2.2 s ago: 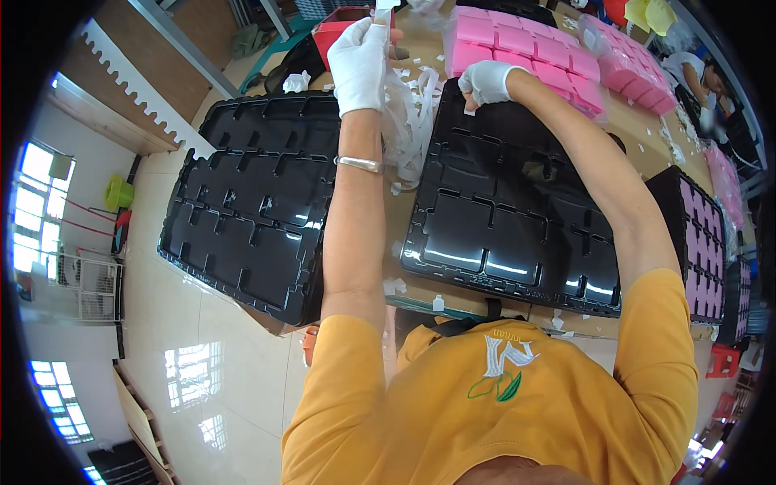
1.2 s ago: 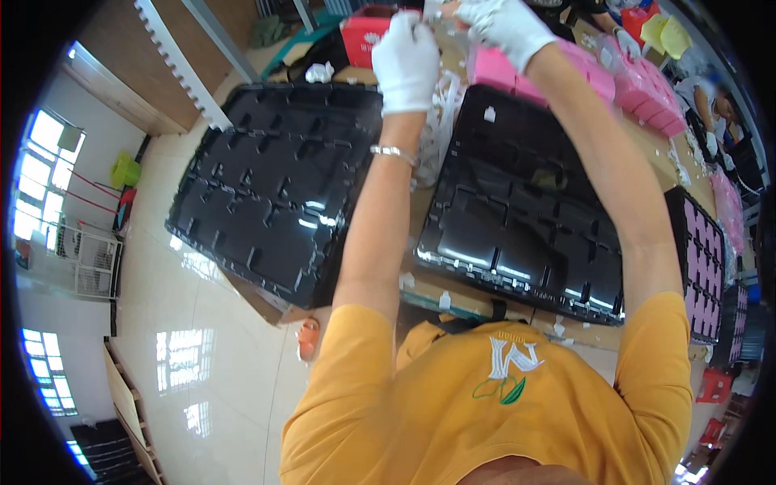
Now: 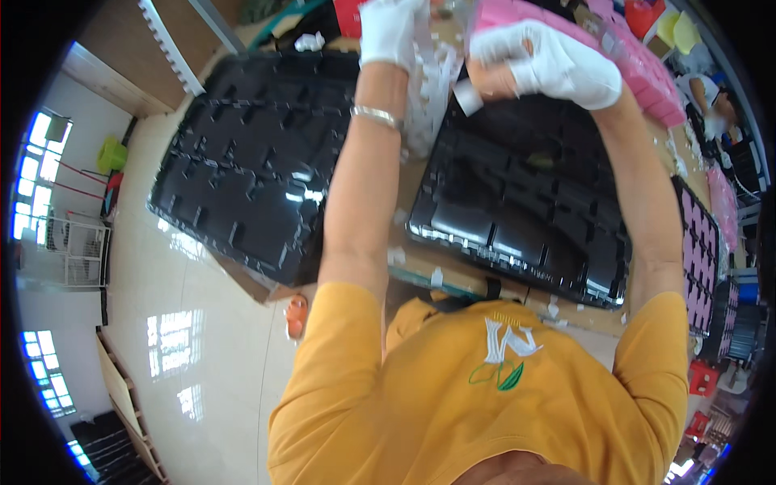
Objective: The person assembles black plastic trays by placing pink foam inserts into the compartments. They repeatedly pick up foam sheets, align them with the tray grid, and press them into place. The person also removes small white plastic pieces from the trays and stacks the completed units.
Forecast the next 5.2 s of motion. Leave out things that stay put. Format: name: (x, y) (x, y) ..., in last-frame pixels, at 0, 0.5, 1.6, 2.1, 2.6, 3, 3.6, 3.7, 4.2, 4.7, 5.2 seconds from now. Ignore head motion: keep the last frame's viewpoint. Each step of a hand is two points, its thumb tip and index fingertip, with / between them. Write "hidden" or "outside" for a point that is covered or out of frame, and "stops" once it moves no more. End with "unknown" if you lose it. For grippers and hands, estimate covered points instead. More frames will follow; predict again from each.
white adhesive tab strip: (439, 30) hidden outside outside outside outside outside outside outside outside outside
small white adhesive tab: (468, 98) (453, 201) stops
small white adhesive tab: hidden hidden hidden hidden hidden hidden hidden hidden outside (608, 265) (605, 266)
left hand: outside outside outside outside outside outside outside outside outside (400, 149)/(399, 121) (425, 197)/(415, 164)
right hand: (482, 91)/(482, 85) (468, 186)/(473, 174) outside outside (632, 154)/(632, 148) (613, 153)/(614, 146) outside outside (503, 1)/outside (617, 262)/(619, 260) (609, 256)/(625, 259)

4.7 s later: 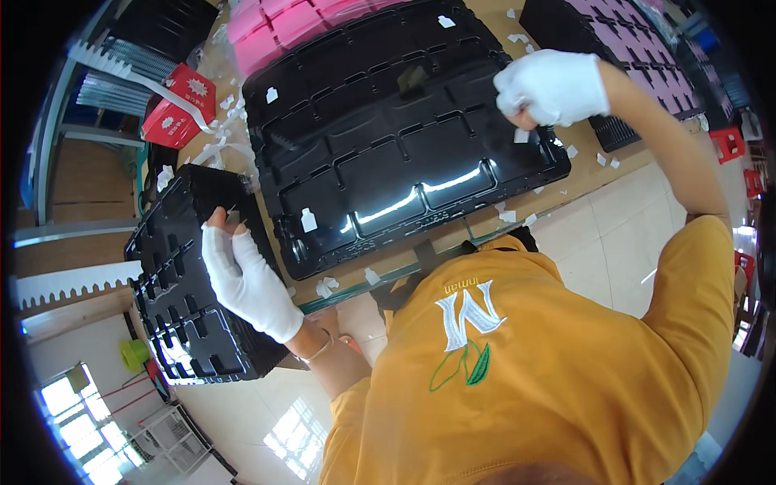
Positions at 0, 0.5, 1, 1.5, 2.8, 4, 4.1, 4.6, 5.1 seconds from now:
small white adhesive tab: (308, 219) (308, 219) (308, 219) (309, 224) (297, 241) hidden hidden hidden hidden
left hand: (237, 232)/(217, 216) (292, 239)/(262, 225) (289, 201)/(257, 183) (305, 230)/(297, 217) (276, 249)/(277, 238) (266, 102)/(262, 95) stops
right hand: (535, 119)/(534, 115) (519, 121)/(541, 108) (517, 109)/(539, 103) (529, 110)/(544, 103) (548, 106)/(556, 82) (533, 98)/(561, 101) (530, 97)/(559, 100) (520, 95)/(552, 96) (525, 101)/(555, 101)

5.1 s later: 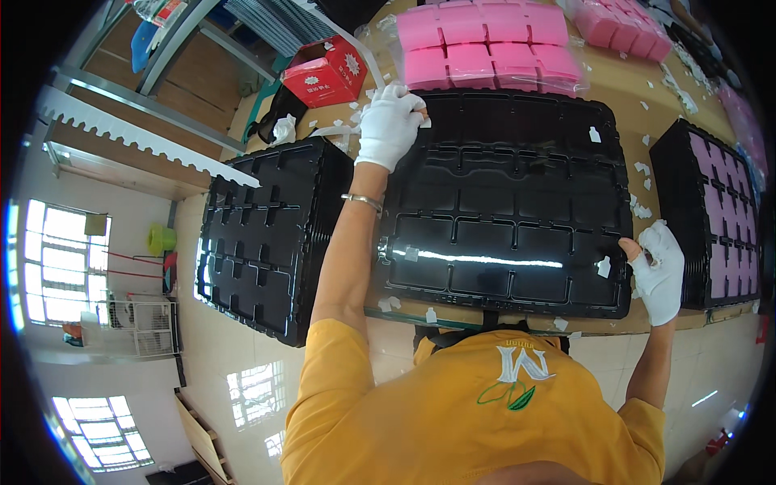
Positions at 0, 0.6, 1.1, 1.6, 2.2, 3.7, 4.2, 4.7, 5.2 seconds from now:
left hand: (418, 116)/(418, 109) (426, 115)/(415, 102) (434, 116)/(423, 99) (423, 114)/(424, 106) (433, 114)/(434, 111) (440, 122)/(435, 114) (414, 100)/(415, 97) (423, 116)/(426, 109) (417, 118)/(419, 111)
right hand: (624, 242)/(645, 253) (608, 240)/(632, 245) (603, 237)/(627, 238) (603, 232)/(627, 239) unknown

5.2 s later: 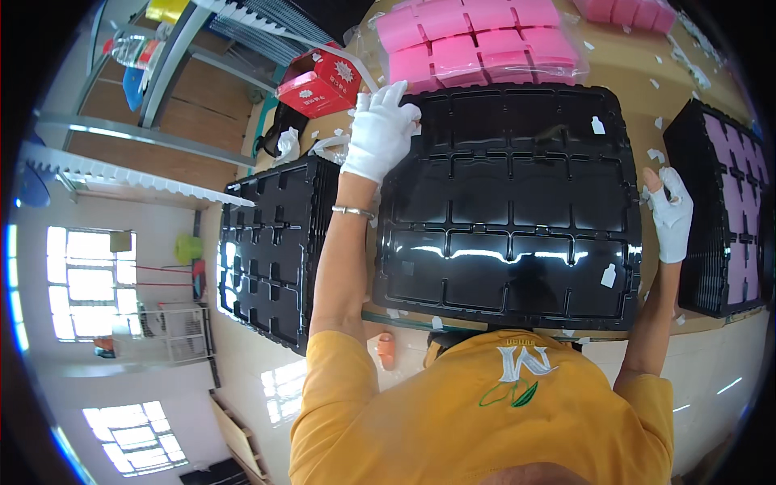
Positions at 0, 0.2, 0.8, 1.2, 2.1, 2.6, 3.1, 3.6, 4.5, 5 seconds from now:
left hand: (412, 123)/(412, 115) (393, 128)/(394, 120) (572, 111)/(569, 104) (581, 118)/(578, 114) (581, 111)/(577, 105) (578, 110)/(572, 105) (580, 111)/(577, 105) (624, 210)/(648, 206) (589, 273)/(600, 264) (591, 266)/(601, 259)
right hand: (648, 174)/(660, 191) (644, 179)/(651, 194) (644, 181)/(653, 199) (641, 180)/(649, 198) (639, 180)/(649, 199) (640, 179)/(650, 200) (638, 179)/(647, 197) (640, 178)/(651, 192) (635, 179)/(644, 190) (636, 179)/(644, 190)

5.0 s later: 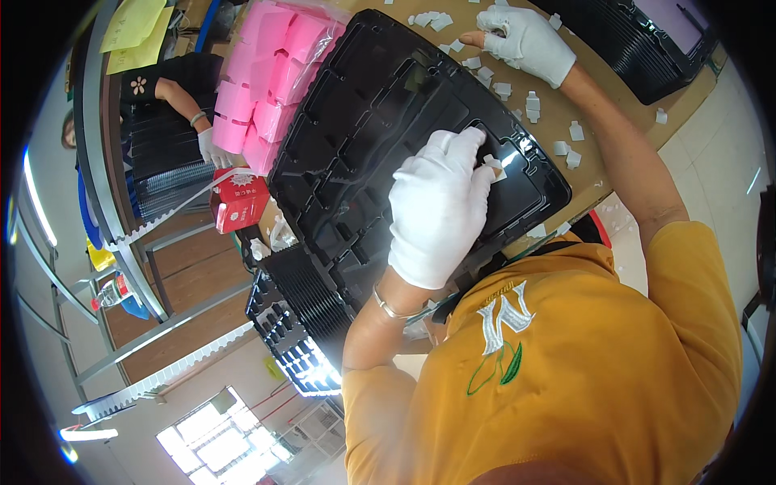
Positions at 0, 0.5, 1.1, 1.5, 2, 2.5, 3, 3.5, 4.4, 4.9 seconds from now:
pink foam sheet: hidden hidden hidden (257, 89) (260, 72) (262, 74) (254, 75) (269, 78) (277, 84) (283, 76)
left hand: (479, 171)/(483, 156) (479, 165)/(483, 160) (470, 238)/(481, 223) (245, 207)/(242, 201) (209, 140)/(220, 133) (279, 161)/(273, 158) (227, 131)/(217, 138) (253, 140)/(256, 139) (268, 133)/(250, 124) (263, 127)/(252, 122)
right hand: (470, 39)/(495, 38) (470, 39)/(495, 38) (467, 42)/(494, 37) (442, 6)/(446, 3) outside outside (272, 18)/outside (281, 13)/(276, 5) (277, 46)/(268, 42) (291, 31)/(293, 20)

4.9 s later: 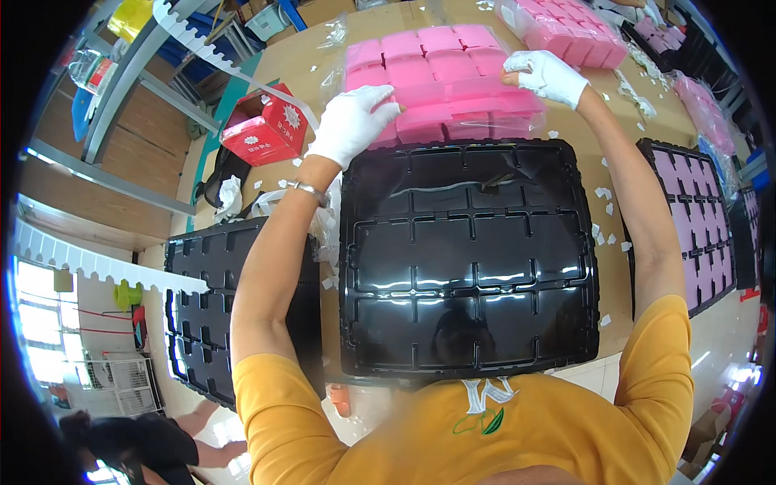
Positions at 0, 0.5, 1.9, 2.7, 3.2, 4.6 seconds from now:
pink foam sheet: (446, 92) (432, 64) (470, 256) (464, 263) (467, 270) (463, 254)
left hand: (399, 109)/(386, 90) (362, 90)/(357, 77) (336, 349)/(355, 330) (338, 352)/(355, 337) (339, 355)/(356, 339) (352, 194)/(349, 168)
right hand: (503, 82)/(504, 73) (513, 33)/(507, 23) (571, 328)/(549, 319) (565, 336)/(547, 329) (566, 337)/(554, 332) (540, 156)/(540, 135)

